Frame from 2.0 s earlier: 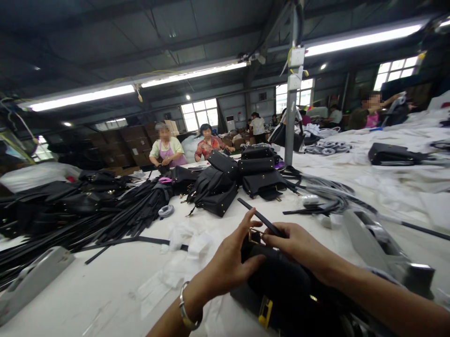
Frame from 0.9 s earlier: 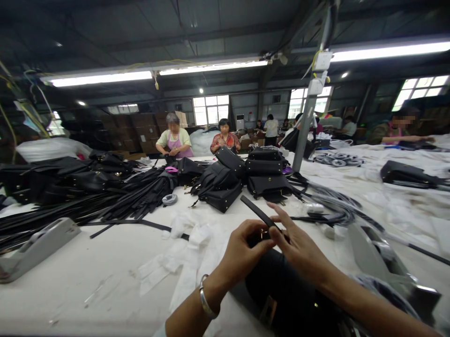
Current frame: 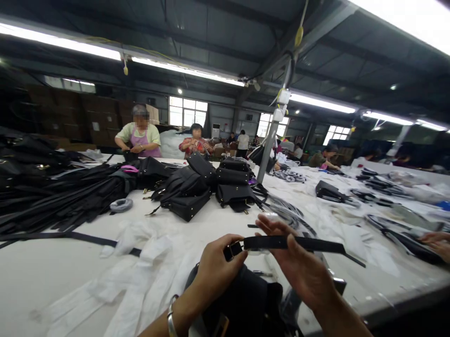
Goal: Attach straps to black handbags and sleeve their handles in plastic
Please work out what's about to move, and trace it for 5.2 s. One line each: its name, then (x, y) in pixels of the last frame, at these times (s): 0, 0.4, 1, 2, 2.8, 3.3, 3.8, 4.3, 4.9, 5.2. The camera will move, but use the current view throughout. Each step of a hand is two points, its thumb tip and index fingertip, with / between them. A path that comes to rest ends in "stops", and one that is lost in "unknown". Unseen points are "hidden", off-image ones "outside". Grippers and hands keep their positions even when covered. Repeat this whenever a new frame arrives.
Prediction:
black leather strap: (288, 243) (295, 249) (277, 237) (267, 250) (285, 232) (298, 216) (276, 264) (232, 255) (203, 246) (198, 208)
left hand: (246, 253)/(248, 243) (247, 253)/(248, 243) (249, 249)/(254, 242) (252, 258)/(251, 242) (250, 266)/(250, 245) (239, 261)/(240, 242) (240, 264)/(236, 246) (240, 265)/(240, 245) (153, 251)/(157, 246) (165, 238)/(173, 231)
right hand: (287, 233)/(273, 223) (262, 241)/(255, 234) (272, 237)/(265, 234) (273, 246)/(273, 242) (282, 232)/(281, 227) unknown

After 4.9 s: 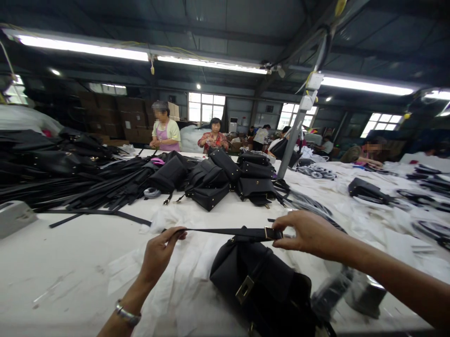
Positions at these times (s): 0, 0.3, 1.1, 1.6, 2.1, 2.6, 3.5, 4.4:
black handbag with gold clasp: (264, 286) (264, 286) (264, 286) (257, 292) (259, 299) (260, 296) (263, 300) outside
black leather strap: (229, 231) (225, 195) (285, 224) (250, 235) (245, 246) (243, 243) (229, 244) (267, 270)
left hand: (185, 231)/(188, 228) (198, 219)/(203, 214) (244, 237)/(245, 228) (245, 241)/(245, 229) (250, 255)/(251, 238) (249, 249)/(249, 234) (204, 247)/(207, 234) (286, 238)/(284, 247)
right hand: (276, 240)/(274, 232) (258, 240)/(244, 216) (284, 190)/(288, 202) (255, 230)/(268, 243) (246, 240)/(264, 253) (250, 236)/(258, 242) (250, 242)/(244, 235) (296, 209)/(280, 216)

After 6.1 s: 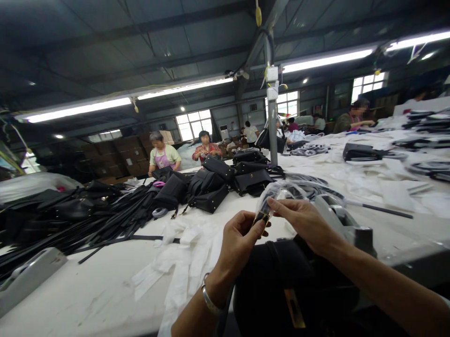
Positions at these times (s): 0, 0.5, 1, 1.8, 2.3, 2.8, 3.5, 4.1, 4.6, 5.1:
black handbag with gold clasp: (292, 292) (293, 300) (292, 296) (301, 303) (294, 304) (279, 317) (264, 236) (261, 233) stops
black leather strap: (229, 295) (251, 228) (255, 226) (242, 277) (236, 283) hidden hidden (243, 242) (241, 226) (240, 225)
left hand: (266, 219)/(264, 221) (264, 219)/(263, 216) (255, 214)/(256, 212) (271, 212)/(262, 192) (256, 229)/(248, 209) (229, 269)/(233, 256) (245, 241)/(239, 228) (244, 238)/(244, 234) (239, 233)/(240, 230) (240, 230)/(240, 228)
right hand: (267, 201)/(262, 212) (273, 204)/(263, 210) (251, 240)/(247, 221) (252, 242)/(248, 223) (252, 244)/(248, 215) (290, 327)/(269, 267) (253, 217)/(245, 209) (248, 231)/(244, 227) (245, 229)/(247, 234) (246, 231)/(252, 237)

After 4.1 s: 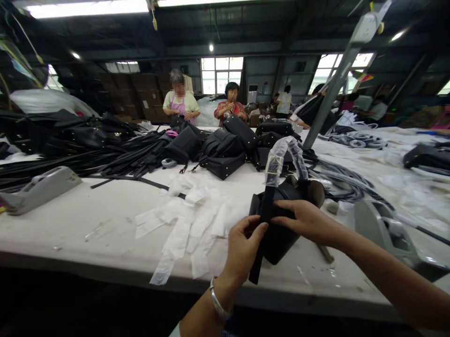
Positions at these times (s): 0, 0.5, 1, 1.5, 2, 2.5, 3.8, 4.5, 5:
black leather strap: (263, 229) (265, 210) (266, 209) (265, 215) (263, 216) (264, 222) (256, 236) (256, 236) (259, 243)
translucent plastic sleeve: hidden hidden hidden hidden hidden hidden (221, 231) (207, 235) (241, 279)
left hand: (266, 225)/(265, 219) (261, 218)/(261, 214) (263, 214)/(263, 212) (264, 218)/(263, 214) (262, 218)/(263, 216) (265, 220)/(261, 218) (228, 226)/(227, 220) (211, 215)/(210, 220) (234, 271)/(243, 250)
right hand: (272, 218)/(266, 210) (270, 215)/(268, 220) (270, 217)/(274, 226) (271, 217)/(265, 216) (268, 217)/(268, 218) (268, 219)/(269, 213) (279, 259)/(269, 249) (240, 269)/(238, 246) (238, 266)/(237, 283)

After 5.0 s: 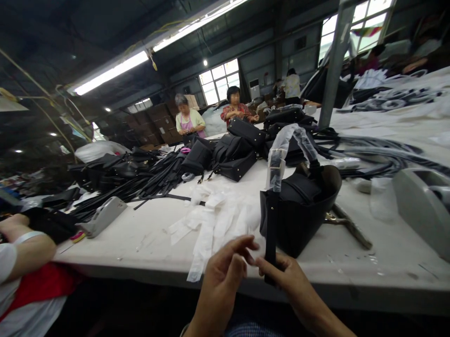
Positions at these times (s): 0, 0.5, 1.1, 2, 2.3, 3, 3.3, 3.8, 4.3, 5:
black leather strap: (271, 234) (272, 232) (268, 238) (264, 244) (264, 240) (263, 228) (259, 230) (260, 211) (259, 231) (267, 224)
translucent plastic sleeve: (247, 262) (249, 264) (250, 266) (252, 288) (251, 287) (263, 233) (260, 232) (261, 213) (259, 235) (266, 226)
right hand: (255, 257)/(259, 273) (256, 259)/(261, 278) (265, 252)/(266, 263) (263, 254)/(260, 253) (261, 254)/(261, 260) (268, 219)/(268, 228) (263, 218)/(265, 226) (260, 211)/(266, 230) (265, 213)/(273, 234) outside

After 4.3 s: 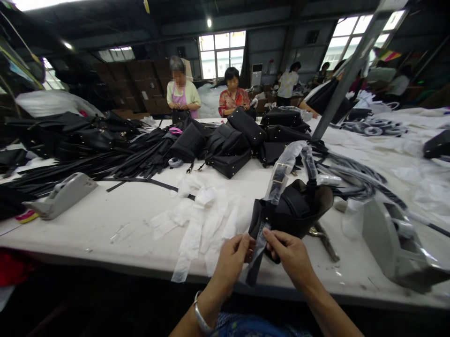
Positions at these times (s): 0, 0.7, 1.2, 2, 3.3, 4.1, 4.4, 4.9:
black handbag with gold clasp: (290, 213) (290, 213) (290, 213) (290, 213) (293, 223) (303, 228) (295, 229) (284, 232)
black leather strap: (259, 248) (262, 241) (261, 239) (262, 246) (272, 255) (373, 305) hidden hidden
translucent plastic sleeve: (257, 251) (262, 241) (261, 241) (261, 248) (270, 258) (375, 317) hidden hidden
small piece of clear tape: hidden hidden outside (270, 253) (269, 261) hidden hidden hidden
left hand: (251, 234)/(258, 244) (271, 250)/(263, 258) (268, 252)/(261, 259) (267, 252)/(267, 247) (265, 257)/(266, 268) (261, 254)/(263, 251) (261, 252)/(249, 221) (264, 275)/(273, 286)
right hand: (265, 229)/(268, 249) (430, 239)/(429, 245) outside (275, 247)/(272, 258) (262, 261)/(263, 258) (325, 133)/(321, 152) (342, 132)/(327, 136) (285, 256)/(281, 252)

